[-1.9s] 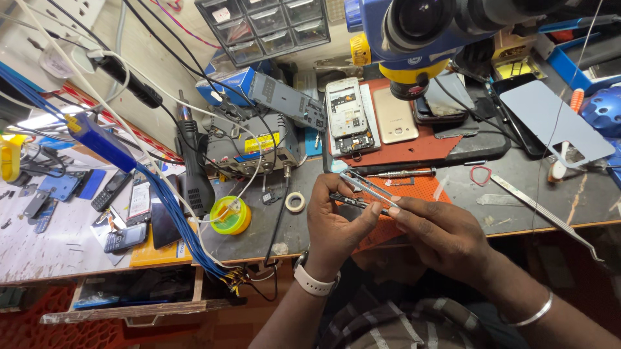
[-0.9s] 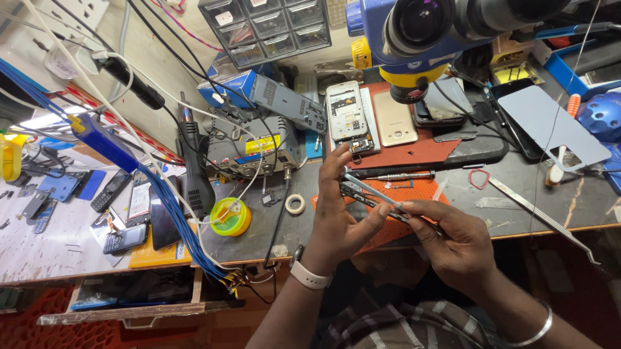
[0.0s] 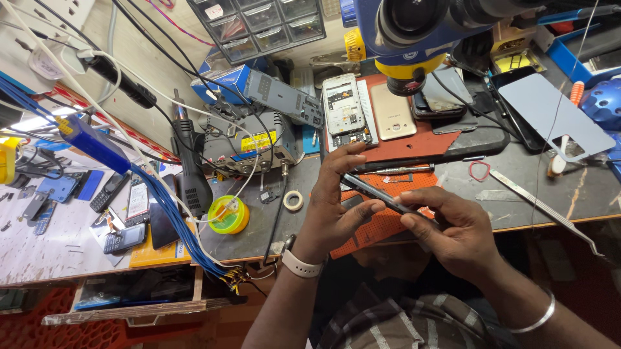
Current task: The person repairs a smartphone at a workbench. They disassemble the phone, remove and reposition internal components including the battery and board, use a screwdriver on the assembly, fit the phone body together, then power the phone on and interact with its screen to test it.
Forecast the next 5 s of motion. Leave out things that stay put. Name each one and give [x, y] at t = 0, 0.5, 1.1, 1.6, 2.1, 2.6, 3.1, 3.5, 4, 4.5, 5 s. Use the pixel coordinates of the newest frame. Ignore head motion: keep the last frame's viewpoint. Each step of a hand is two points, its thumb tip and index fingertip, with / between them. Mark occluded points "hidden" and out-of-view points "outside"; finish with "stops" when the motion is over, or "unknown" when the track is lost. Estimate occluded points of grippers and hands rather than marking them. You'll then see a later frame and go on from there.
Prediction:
smartphone with exposed internals: [384, 199] [381, 203] [382, 215] [380, 212] [385, 213] [382, 213] [376, 207] [364, 197] [364, 205] [357, 244] [361, 244]
long metal tweezers: [545, 209] [545, 209] [545, 209] [545, 209] [545, 209] [545, 209] [545, 209] [545, 209] [545, 209] [567, 210] [596, 259]
left hand: [386, 210]/[363, 158] [386, 214]/[366, 174] [382, 222]/[356, 192] [342, 197]/[352, 187] [370, 213]/[367, 191] [378, 219]/[362, 202] [371, 213]/[363, 202] [362, 202]/[353, 190] [353, 208]/[344, 198] [345, 243]/[336, 232] [350, 244]/[339, 233]
right hand: [409, 222]/[405, 203] [402, 223]/[399, 211] [390, 227]/[392, 210] [387, 224]/[390, 207] [396, 225]/[396, 208] [399, 225]/[397, 206] [393, 217]/[390, 199] [379, 207]/[378, 194] [488, 217]/[508, 195] [551, 259]/[553, 242] [530, 283]/[531, 273]

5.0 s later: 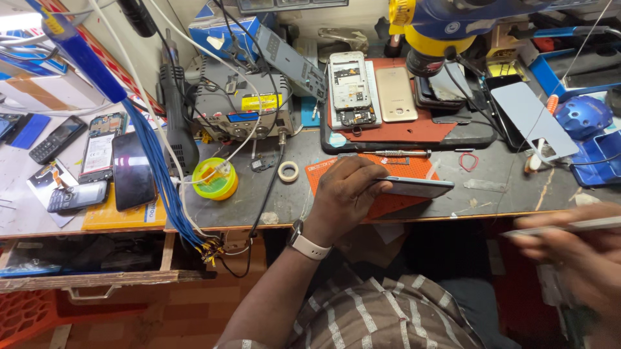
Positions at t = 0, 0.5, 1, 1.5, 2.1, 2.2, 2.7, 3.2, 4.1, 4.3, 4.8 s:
smartphone with exposed internals: [404, 187] [399, 162] [392, 155] [394, 157] [393, 157] [394, 156] [394, 159] [398, 159] [406, 161] [402, 161] [386, 160]
long metal tweezers: [568, 227] [481, 170] [479, 172] [479, 173] [479, 167] [482, 166] [477, 166] [500, 155] [451, 192] [411, 206] [408, 202]
left hand: [392, 186]/[382, 177] [390, 166]/[381, 155] [384, 160]/[378, 149] [385, 163]/[379, 150] [384, 163]/[378, 149] [385, 163]/[379, 149] [384, 166]/[379, 152] [384, 165]/[382, 151] [395, 168]/[390, 154] [394, 169]/[392, 155] [380, 168]/[379, 152]
right hand: [540, 231]/[542, 222] [421, 163]/[427, 151] [412, 158]/[419, 148] [417, 158]/[423, 148] [417, 159]/[422, 150] [419, 157]/[425, 148] [415, 159]/[420, 150] [443, 146]/[442, 139] [444, 179]/[450, 150] [418, 183]/[414, 162] [400, 177]/[398, 160]

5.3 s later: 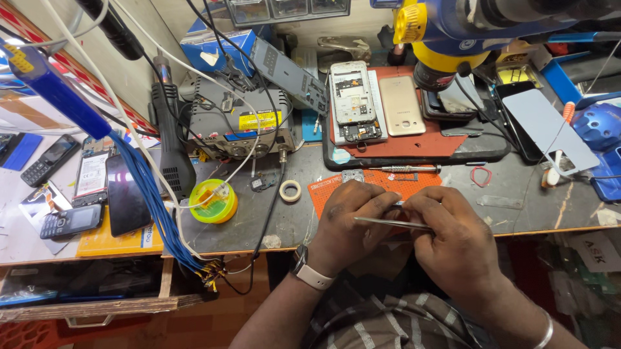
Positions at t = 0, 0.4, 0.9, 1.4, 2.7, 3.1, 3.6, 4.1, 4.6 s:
smartphone with exposed internals: [399, 205] [401, 205] [410, 204] [419, 201] [400, 214] [396, 227] [394, 219] [400, 211] [402, 190]
long metal tweezers: [406, 224] [418, 221] [471, 216] [475, 211] [407, 223] [413, 241] [410, 231] [421, 236] [411, 206]
left hand: [396, 213]/[396, 196] [393, 214]/[393, 198] [393, 211]/[391, 197] [396, 206]/[392, 193] [386, 221]/[394, 203] [391, 226]/[387, 215] [394, 217]/[388, 204] [392, 214]/[388, 201] [394, 196]/[388, 185]
right hand: [416, 220]/[409, 202] [419, 217]/[417, 200] [457, 218]/[460, 187] [462, 216]/[464, 187] [430, 217]/[413, 207] [424, 226]/[416, 211] [420, 217]/[413, 204] [428, 229]/[413, 202] [427, 202]/[420, 186]

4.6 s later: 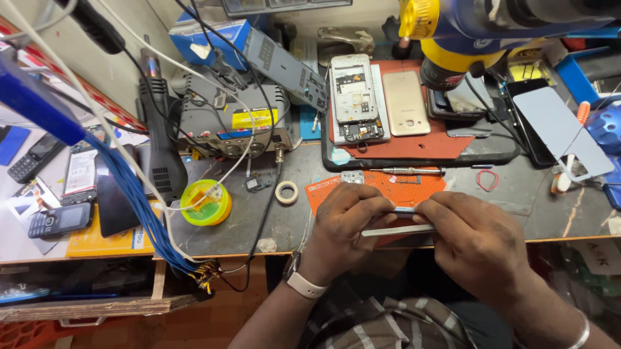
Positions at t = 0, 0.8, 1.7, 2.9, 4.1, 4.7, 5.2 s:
smartphone with exposed internals: [403, 211] [400, 217] [394, 223] [410, 247] [396, 290] [392, 296] [391, 301]
long metal tweezers: [412, 229] [401, 248] [428, 235] [484, 218] [423, 227] [436, 255] [418, 231]
left hand: [394, 219]/[388, 206] [392, 225]/[388, 213] [378, 229]/[382, 220] [347, 210]/[369, 218] [358, 224]/[375, 232] [350, 235]/[370, 236] [347, 234]/[370, 234]
right hand: [429, 224]/[423, 208] [425, 238]/[406, 221] [439, 242]/[427, 203] [469, 239]/[451, 246] [417, 255]/[402, 266] [429, 288]/[417, 296] [407, 260]/[389, 266]

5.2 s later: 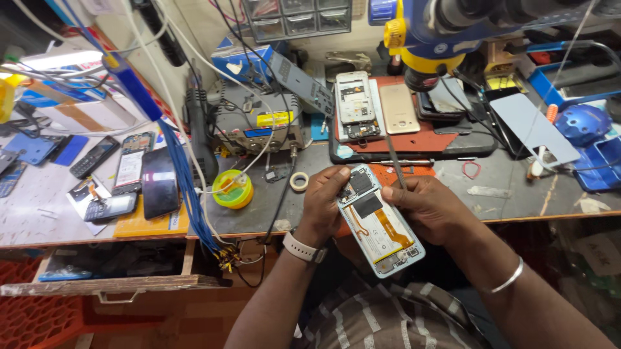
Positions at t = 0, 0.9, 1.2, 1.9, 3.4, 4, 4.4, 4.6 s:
smartphone with exposed internals: [379, 220] [386, 200] [404, 180] [399, 176] [389, 158] [384, 158] [382, 161] [381, 162]
long metal tweezers: [397, 167] [451, 181] [465, 162] [419, 200] [383, 184] [386, 200] stops
left hand: [346, 170]/[363, 172] [337, 162]/[355, 164] [367, 180]/[363, 163] [395, 180]/[387, 169] [376, 164]/[371, 159] [365, 161]/[362, 155] stops
right hand: [390, 187]/[378, 198] [440, 201]/[431, 211] [458, 174]/[451, 189] [418, 176]/[416, 163] [383, 163]/[386, 150] [394, 184]/[382, 158] [387, 177]/[387, 157] [397, 186]/[384, 160]

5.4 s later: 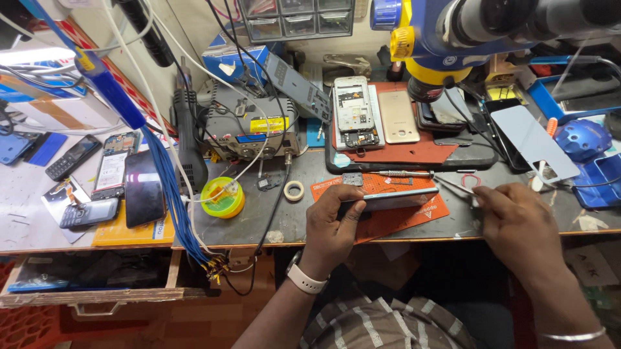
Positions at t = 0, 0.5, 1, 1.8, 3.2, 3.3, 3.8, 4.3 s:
smartphone with exposed internals: [390, 199] [384, 201] [368, 204] [360, 195] [366, 197] [376, 190] [386, 210] [402, 252]
long metal tweezers: [461, 188] [473, 208] [473, 208] [473, 208] [473, 208] [473, 208] [473, 208] hidden
left hand: [363, 201]/[360, 197] [367, 200]/[364, 195] [365, 203]/[362, 194] [357, 197]/[356, 188] [353, 201]/[340, 179] [347, 199]/[335, 176] [363, 228]/[344, 196] [375, 257]/[374, 240]
right hand: [482, 202]/[477, 190] [395, 206]/[399, 188] [382, 209]/[377, 193] [387, 200]/[375, 189] [390, 200]/[392, 168] [397, 193]/[409, 167] [415, 219]/[407, 204] [436, 246]/[442, 212]

